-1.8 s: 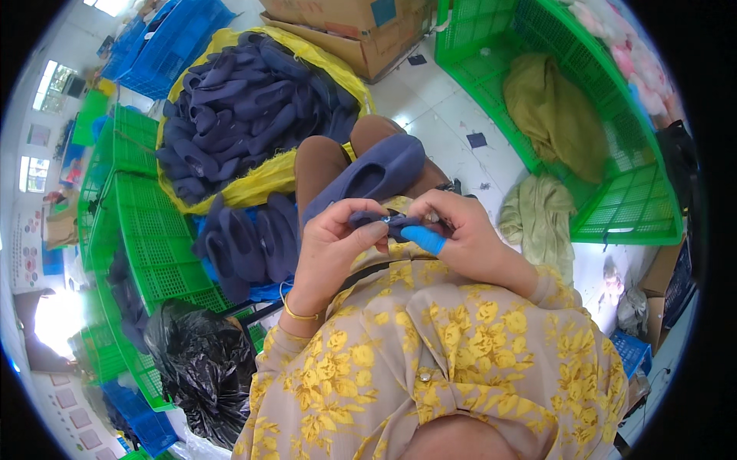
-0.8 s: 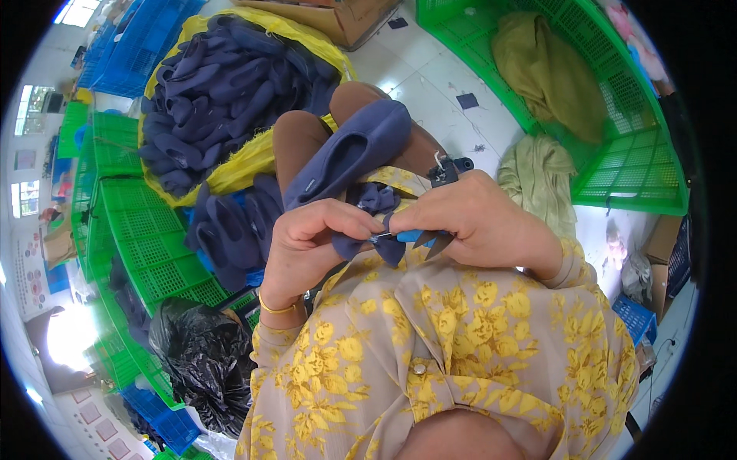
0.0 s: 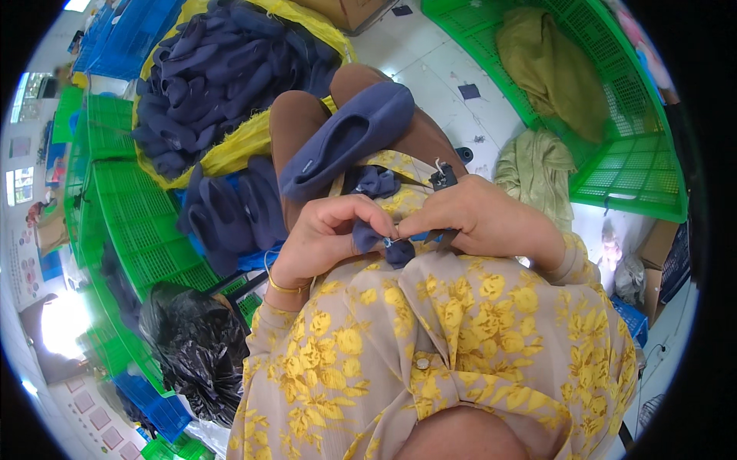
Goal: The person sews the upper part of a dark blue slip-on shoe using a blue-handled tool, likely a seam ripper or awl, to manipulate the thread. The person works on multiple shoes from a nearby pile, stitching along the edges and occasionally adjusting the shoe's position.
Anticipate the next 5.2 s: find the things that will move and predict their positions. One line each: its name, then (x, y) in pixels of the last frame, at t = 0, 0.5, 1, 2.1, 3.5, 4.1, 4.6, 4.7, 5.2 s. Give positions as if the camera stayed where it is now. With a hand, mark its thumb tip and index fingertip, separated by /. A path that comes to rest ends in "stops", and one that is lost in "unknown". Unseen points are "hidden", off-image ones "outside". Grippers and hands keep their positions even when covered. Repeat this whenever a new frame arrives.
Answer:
dark blue fabric bow: (385, 243) (389, 248) (392, 241) (373, 210) (393, 203) (406, 173) (392, 115) (389, 122) (381, 136)
black thread snips: (441, 238) (441, 247) (434, 240) (420, 216) (495, 118) (461, 180) (426, 106) (426, 113) (417, 121)
left hand: (382, 241)/(385, 231) (387, 245)/(386, 236) (390, 239)/(389, 229) (382, 212)/(381, 206) (384, 200)/(386, 200) (390, 169)/(390, 171) (368, 127)/(374, 130) (366, 134)/(371, 136) (357, 143)/(368, 144)
right hand: (449, 236)/(403, 231) (446, 241)/(400, 237) (432, 243)/(402, 233) (411, 217)/(397, 204) (467, 121)/(452, 120) (442, 175)/(436, 149) (402, 115)/(399, 116) (400, 123)/(399, 126) (392, 134)/(392, 137)

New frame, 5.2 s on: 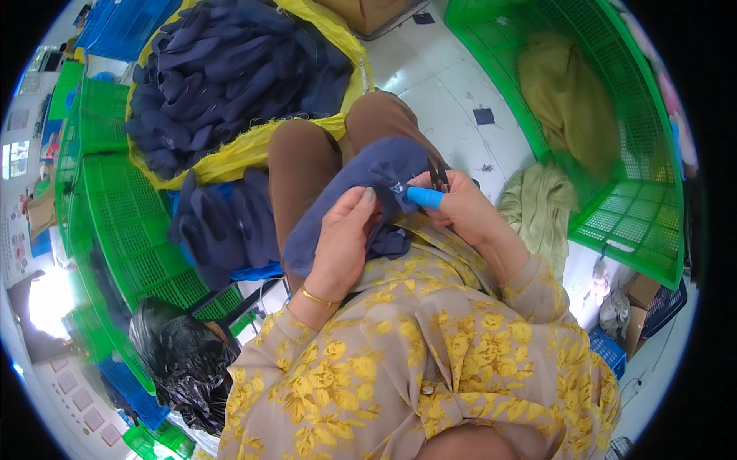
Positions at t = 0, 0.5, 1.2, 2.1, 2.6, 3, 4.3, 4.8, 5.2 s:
dark blue slip-on shoe: (349, 192) (347, 192) (353, 191) (356, 191) (354, 192) (355, 192) (355, 203) stops
dark blue fabric bow: (396, 189) (396, 184) (389, 193) (384, 201) (384, 203) (384, 205) (388, 214) (391, 216) (393, 218)
black thread snips: (439, 178) (440, 175) (424, 202) (430, 220) hidden hidden hidden (429, 231) (420, 235)
sewing needle with thread: hidden hidden hidden hidden (395, 201) hidden hidden (402, 213) (402, 215)
left hand: (369, 193)/(381, 196) (376, 191)/(385, 197) (390, 189)/(391, 189) (379, 203)/(382, 194) (378, 206)/(384, 195) (378, 211)/(384, 198) (390, 218)/(397, 210) stops
right hand: (409, 190)/(408, 191) (409, 189)/(408, 189) (403, 206)/(409, 204) (417, 221)/(403, 205) (417, 219)/(403, 203) (414, 223)/(405, 205) (590, 138)/(582, 124) (440, 228)/(414, 211) (433, 231)/(413, 214)

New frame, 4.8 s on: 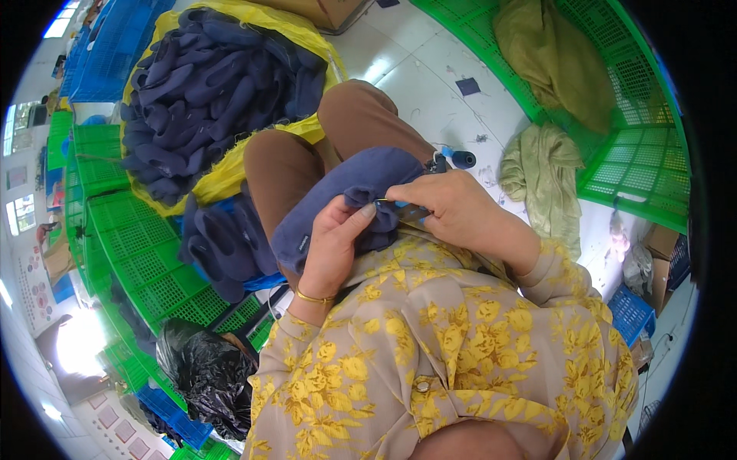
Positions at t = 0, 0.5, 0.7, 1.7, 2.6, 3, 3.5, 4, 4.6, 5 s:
dark blue slip-on shoe: (343, 197) (342, 198) (341, 198) (341, 198) (334, 199) (332, 198) (326, 201) (321, 211) (275, 191) (281, 183)
dark blue fabric bow: (373, 205) (375, 207) (373, 208) (381, 202) (392, 195) (379, 197) (373, 202) (356, 215) (335, 231) (321, 242)
black thread snips: (413, 214) (404, 219) (411, 215) (394, 220) (416, 176) (398, 184) (375, 192) (356, 181) (466, 20) (344, 196)
left hand: (370, 208)/(376, 196) (371, 207)/(377, 195) (370, 209)/(376, 196) (381, 208)/(369, 211) (373, 195)/(378, 199) (373, 194)/(378, 195) (374, 198)/(377, 196) (378, 200)/(380, 201) (302, 245)/(293, 235) (312, 246)/(299, 229)
right hand: (425, 209)/(394, 196) (417, 213)/(394, 199) (420, 209)/(393, 198) (410, 217)/(406, 210) (411, 187)/(395, 183) (390, 195)/(394, 174) (391, 186)/(370, 177) (345, 189)/(324, 184) (455, 38)/(423, 37) (330, 206)/(321, 202)

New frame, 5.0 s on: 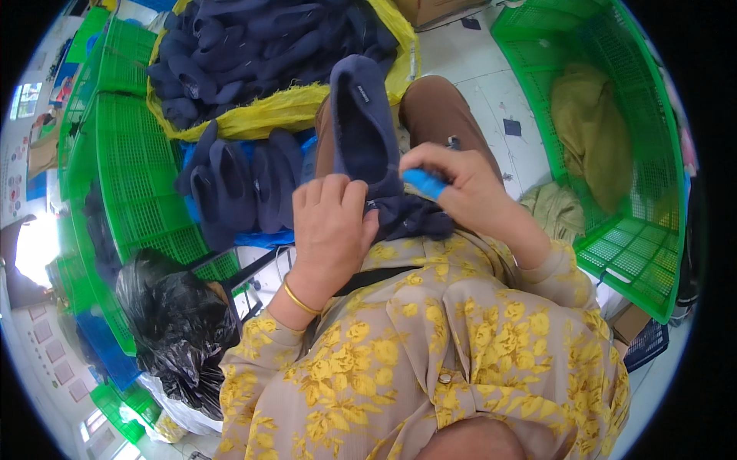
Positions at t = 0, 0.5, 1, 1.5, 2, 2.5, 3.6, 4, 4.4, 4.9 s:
black thread snips: (435, 175) (413, 208) (410, 211) (410, 219) (404, 208) (397, 216) (434, 181) (422, 202) (404, 202) (411, 198)
left hand: (367, 213)/(366, 190) (363, 223)/(361, 209) (364, 222)/(362, 209) (365, 218)/(363, 206) (364, 218)/(363, 208) (369, 221)/(366, 213) (369, 220)/(366, 206) (367, 217)/(366, 205) (368, 216)/(368, 205) (367, 219)/(365, 212)
right hand: (416, 179)/(410, 172) (419, 211)/(393, 203) (422, 212)/(391, 206) (426, 212)/(394, 207) (402, 210)/(384, 206) (407, 214)/(390, 202) (407, 187)/(403, 180) (409, 207)/(396, 198) (406, 207)/(392, 198) (409, 200)/(386, 193)

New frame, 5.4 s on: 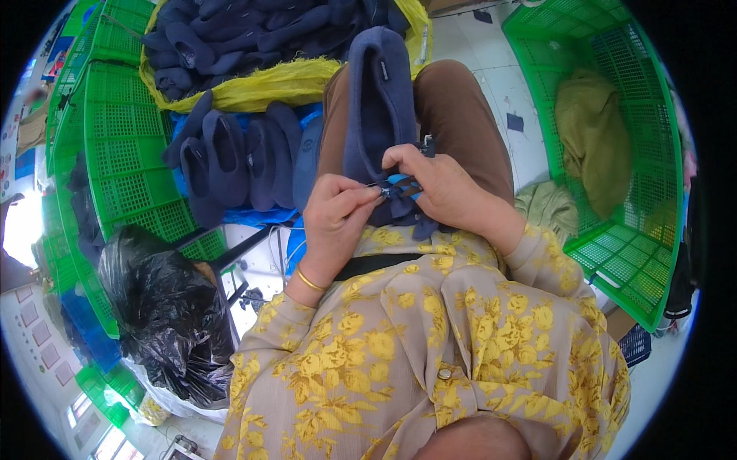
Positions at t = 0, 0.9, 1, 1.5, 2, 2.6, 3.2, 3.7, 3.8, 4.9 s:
black thread snips: (404, 187) (445, 176) (430, 198) (418, 203) (402, 206) (394, 210) (399, 199) (401, 197) (403, 200) (391, 181)
left hand: (374, 201)/(373, 193) (378, 199)/(376, 189) (377, 200)/(376, 189) (376, 199)/(375, 192) (376, 203)/(375, 195) (375, 206)/(376, 199) (376, 206)/(377, 197) (376, 208)/(378, 199) (376, 207)/(378, 199) (379, 211)/(388, 200)
right hand: (410, 184)/(387, 169) (425, 177)/(416, 167) (421, 200)/(409, 190) (422, 206)/(413, 200) (410, 209)/(409, 199) (405, 213)/(400, 191) (399, 206)/(389, 176) (415, 204)/(408, 182) (416, 204)/(412, 185) (396, 181)/(383, 172)

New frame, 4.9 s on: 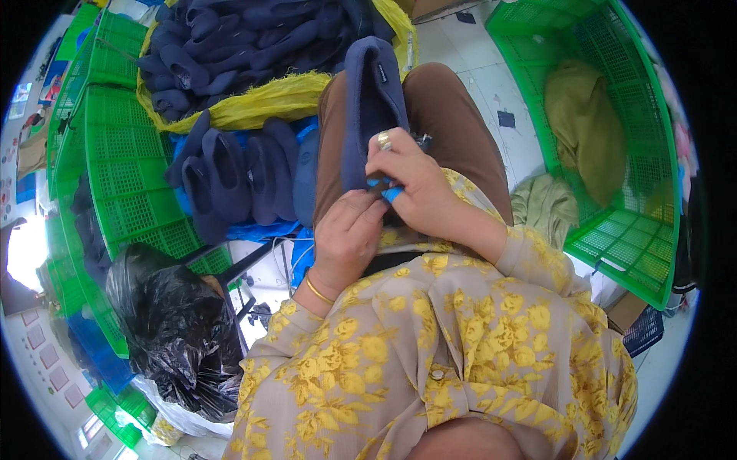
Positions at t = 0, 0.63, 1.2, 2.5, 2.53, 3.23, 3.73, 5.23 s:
dark blue slip-on shoe: (375, 120) (382, 129) (414, 154) (404, 164) (402, 164) (409, 164) (410, 164) (417, 160)
dark blue fabric bow: hidden (396, 183) (410, 112) (425, 129) (424, 129) (427, 129) (423, 124) (422, 120)
black thread snips: (386, 183) (457, 129) (524, 139) (537, 192) (535, 194) (558, 206) (502, 145) (477, 146)
left hand: (377, 214)/(385, 202) (369, 183)/(377, 168) (413, 139)/(395, 138) (382, 111)/(382, 110) (377, 105)/(379, 106) (415, 117)/(411, 122) (419, 107)/(416, 115) (421, 113)/(417, 114)
right hand: (391, 183)/(378, 175) (423, 134)/(415, 131) (490, 138)/(483, 132) (515, 191)/(511, 189) (514, 191)/(511, 190) (539, 200)/(540, 198) (461, 140)/(454, 145) (461, 147)/(452, 137)

